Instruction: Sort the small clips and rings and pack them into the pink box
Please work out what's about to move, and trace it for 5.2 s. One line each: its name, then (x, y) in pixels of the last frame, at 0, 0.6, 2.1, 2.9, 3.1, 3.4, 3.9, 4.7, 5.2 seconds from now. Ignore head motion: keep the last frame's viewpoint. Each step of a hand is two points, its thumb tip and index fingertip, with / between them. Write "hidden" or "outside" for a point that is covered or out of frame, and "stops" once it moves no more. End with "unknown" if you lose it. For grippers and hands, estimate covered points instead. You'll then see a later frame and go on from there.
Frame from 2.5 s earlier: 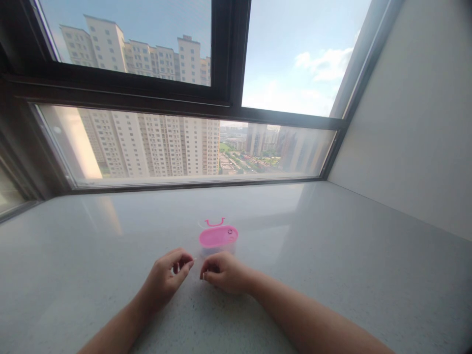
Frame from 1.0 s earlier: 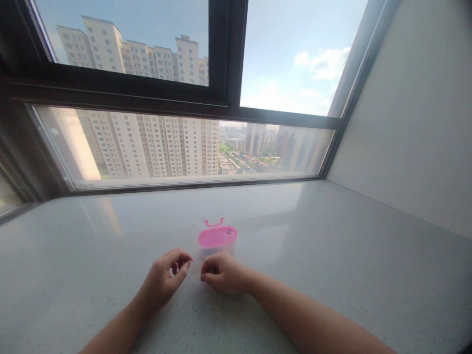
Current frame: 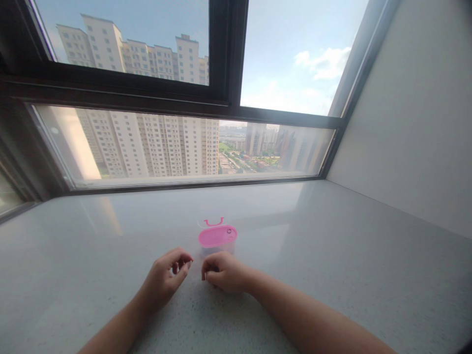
right hand: (211, 279)/(202, 282) (204, 275)/(200, 277) (202, 277)/(200, 278) (201, 278)/(200, 278) (202, 278)/(200, 280) (203, 279)/(201, 281) (205, 279)/(201, 280) stops

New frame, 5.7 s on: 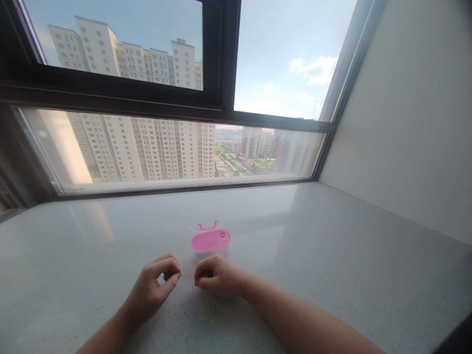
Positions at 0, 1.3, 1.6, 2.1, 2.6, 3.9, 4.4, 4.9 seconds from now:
small clip: (196, 282) (197, 271) (197, 273) (196, 273) (197, 275) (199, 276) (197, 274) (195, 274)
right hand: (200, 285)/(195, 288) (196, 275)/(199, 275) (197, 275)/(199, 277) (196, 278)/(198, 278) (197, 279)/(199, 279) (199, 281)/(200, 281) (197, 278)/(199, 277) (196, 278)/(198, 276)

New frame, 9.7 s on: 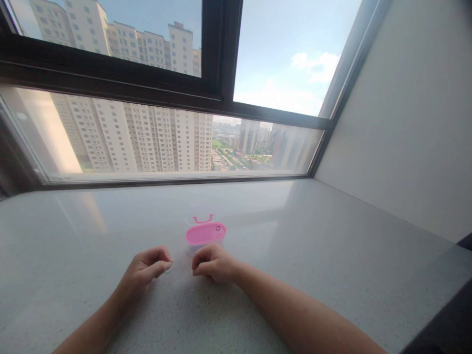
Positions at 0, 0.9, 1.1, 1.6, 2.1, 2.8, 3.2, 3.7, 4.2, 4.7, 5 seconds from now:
small clip: (193, 271) (194, 270) (192, 270) (193, 270) (195, 267) (192, 264) (190, 263) (189, 263) (192, 263) (189, 262) (188, 262)
left hand: (170, 262)/(165, 269) (170, 262)/(164, 270) (170, 261)/(164, 270) (170, 261)/(165, 268) (171, 260)/(166, 269) (171, 261)/(168, 268) (172, 261)/(168, 266) (173, 260)/(169, 267) (172, 259)/(169, 266) (175, 257)/(173, 262) (179, 262)/(177, 266)
right hand: (194, 275)/(196, 274) (194, 273)/(195, 271) (194, 273)/(194, 272) (199, 273)/(193, 277) (198, 272)/(192, 276) (194, 268)/(191, 272) (193, 267)/(191, 271) (192, 267)/(191, 270) (194, 268)/(192, 271) (192, 266)/(190, 266) (191, 266)/(189, 267)

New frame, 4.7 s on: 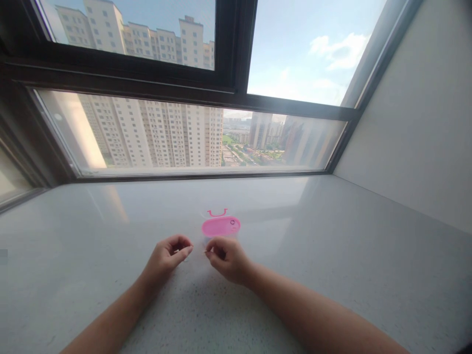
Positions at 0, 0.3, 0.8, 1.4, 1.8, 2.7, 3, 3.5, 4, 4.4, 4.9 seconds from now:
small clip: (206, 253) (205, 252) (203, 256) (202, 254) (202, 255) (228, 225) (229, 217) (213, 237) (200, 258) stops
left hand: (193, 247)/(191, 251) (197, 251)/(195, 256) (201, 259)/(200, 263) (202, 257)/(198, 263) (202, 255)/(200, 259) (182, 246)/(185, 240) (176, 250)/(178, 245) (178, 248)/(178, 252) (199, 255)/(199, 259) (201, 261)/(200, 264) (203, 260)/(200, 261)
right hand: (209, 256)/(207, 256) (208, 256)/(206, 257) (207, 258)/(204, 259) (205, 257)/(199, 256) (204, 259)/(204, 259) (231, 225)/(229, 229) (231, 218)/(230, 222) (216, 239)/(216, 243) (199, 262)/(200, 266) stops

